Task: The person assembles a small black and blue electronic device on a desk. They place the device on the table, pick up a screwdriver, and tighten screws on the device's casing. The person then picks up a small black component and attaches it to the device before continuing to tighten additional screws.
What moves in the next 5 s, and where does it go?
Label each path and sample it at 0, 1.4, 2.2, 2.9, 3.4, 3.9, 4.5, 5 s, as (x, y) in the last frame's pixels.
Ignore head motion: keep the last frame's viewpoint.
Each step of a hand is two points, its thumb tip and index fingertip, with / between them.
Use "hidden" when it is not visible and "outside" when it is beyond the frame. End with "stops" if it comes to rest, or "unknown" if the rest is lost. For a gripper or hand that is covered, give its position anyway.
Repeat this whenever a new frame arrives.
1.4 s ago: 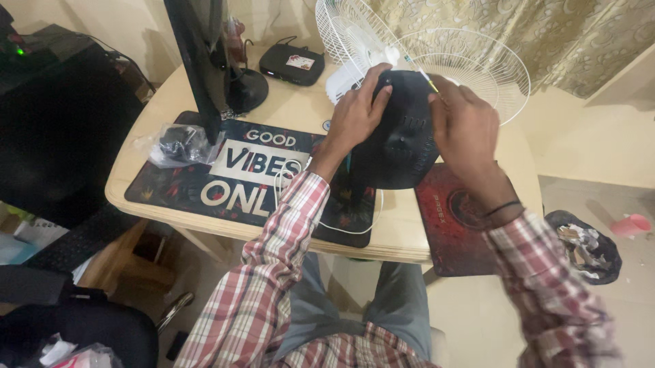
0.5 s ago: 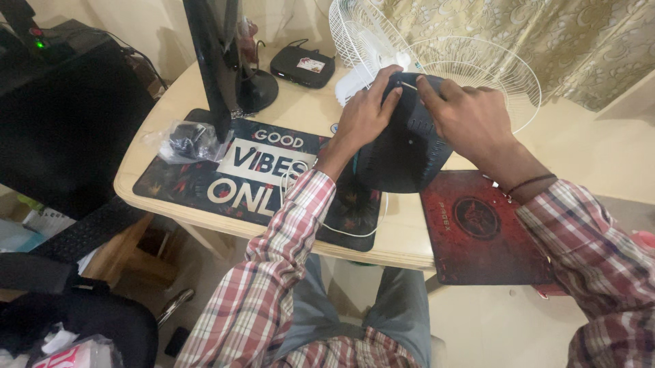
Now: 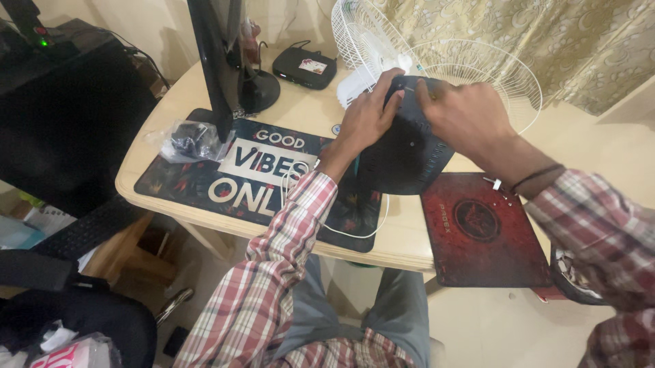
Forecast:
right hand: (436, 113)/(426, 84) (436, 108)/(430, 107) (424, 110)/(425, 96) (423, 94)/(432, 91) (432, 111)/(429, 90) (413, 98)/(416, 107) (425, 100)/(411, 119) (428, 107)/(435, 97)

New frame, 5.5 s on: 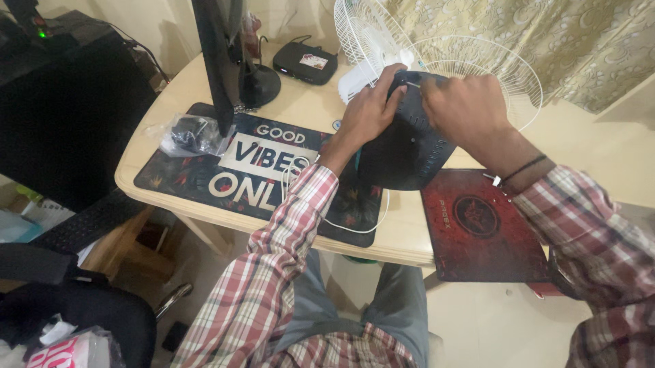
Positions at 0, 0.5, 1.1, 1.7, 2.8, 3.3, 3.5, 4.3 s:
yellow-handled screwdriver: (427, 88) (421, 92) (415, 96) (423, 90) hidden (418, 87) (415, 95) (466, 194)
right hand: (426, 98)/(438, 94) (416, 107)/(422, 105) (418, 96)/(410, 114) (424, 97)/(429, 89) (419, 105)/(424, 106) (415, 88)/(428, 94) (410, 91)/(412, 108) (466, 184)/(449, 190)

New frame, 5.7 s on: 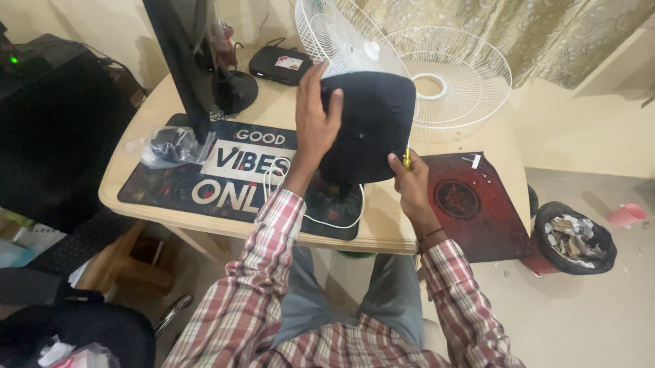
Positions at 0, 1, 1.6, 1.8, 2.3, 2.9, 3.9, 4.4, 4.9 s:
table fan with black and blue base: (366, 125) (368, 130) (369, 127) (374, 131) (377, 131) (378, 133) (367, 137) stops
yellow-handled screwdriver: (407, 159) (410, 158) (438, 170) (464, 194) (472, 195) (463, 200) stops
small silver screw: hidden hidden hidden hidden hidden hidden hidden (444, 128) (412, 114)
left hand: (338, 88)/(325, 60) (401, 102)/(400, 80) (406, 113)/(395, 81) (411, 116)/(401, 82) (413, 119)/(393, 90) (415, 121)/(397, 88) (389, 129)/(385, 100) (394, 129)/(387, 103) (397, 131)/(388, 109)
right hand: (391, 156)/(390, 155) (392, 155)/(394, 159) (425, 173)/(424, 167) (457, 202)/(463, 187) (469, 199)/(472, 190) (478, 163)/(481, 161) (460, 139)/(459, 141) (445, 128)/(447, 129) (414, 119)/(418, 118)

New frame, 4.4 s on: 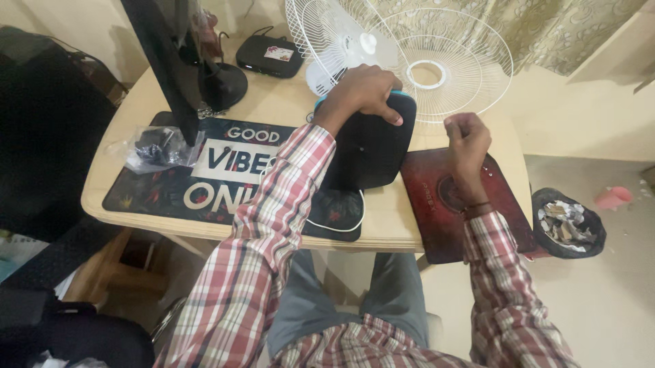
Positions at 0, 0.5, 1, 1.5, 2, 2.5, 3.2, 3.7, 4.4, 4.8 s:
small silver screw: (447, 122) (416, 110) (410, 114) (410, 114) (406, 114) (409, 114) stops
right hand: (448, 122)/(451, 123) (417, 115)/(421, 114) (413, 117)/(415, 113) (412, 116)/(416, 113) (410, 112)/(413, 112) (411, 109)/(415, 117) (415, 124)/(425, 116) (413, 123)/(416, 114) (410, 119)/(414, 116) (412, 105)/(415, 119)

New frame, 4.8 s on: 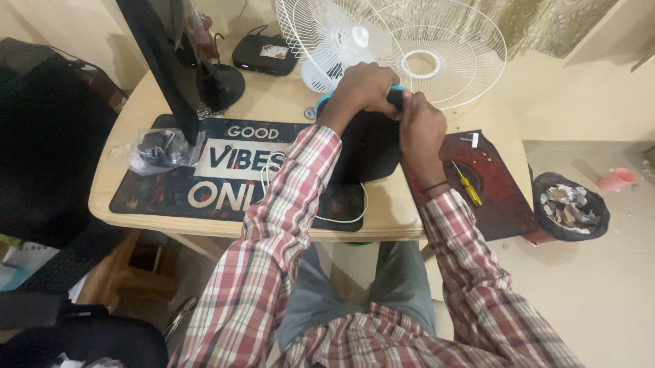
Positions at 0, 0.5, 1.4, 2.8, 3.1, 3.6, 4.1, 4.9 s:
yellow-handled screwdriver: (467, 184) (467, 184) (467, 184) (467, 184) (467, 184) (465, 185) (457, 167) (426, 126)
right hand: (407, 94)/(410, 108) (414, 121)/(408, 101) (404, 102)/(411, 109) (409, 112)/(414, 111) (415, 109)/(423, 118) (465, 190)/(477, 187) (453, 174)/(461, 175) (420, 133)/(419, 111)

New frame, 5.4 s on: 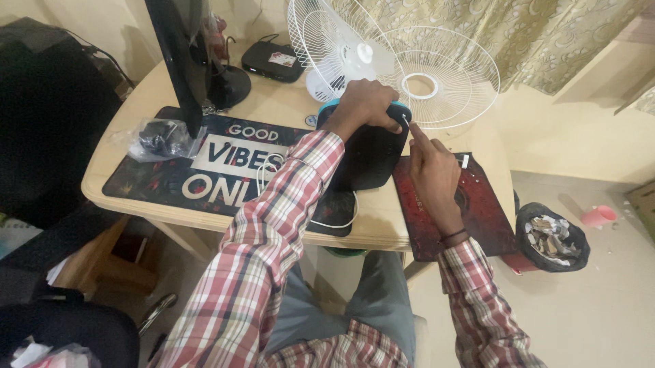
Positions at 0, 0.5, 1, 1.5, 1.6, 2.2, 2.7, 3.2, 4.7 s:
right hand: (413, 142)/(413, 122) (415, 149)/(414, 121) (407, 131)/(406, 125) (418, 133)/(402, 133) (421, 136)/(408, 140) (416, 144)/(420, 129) (416, 144)/(418, 128) (415, 145)/(417, 127) (412, 143)/(413, 121)

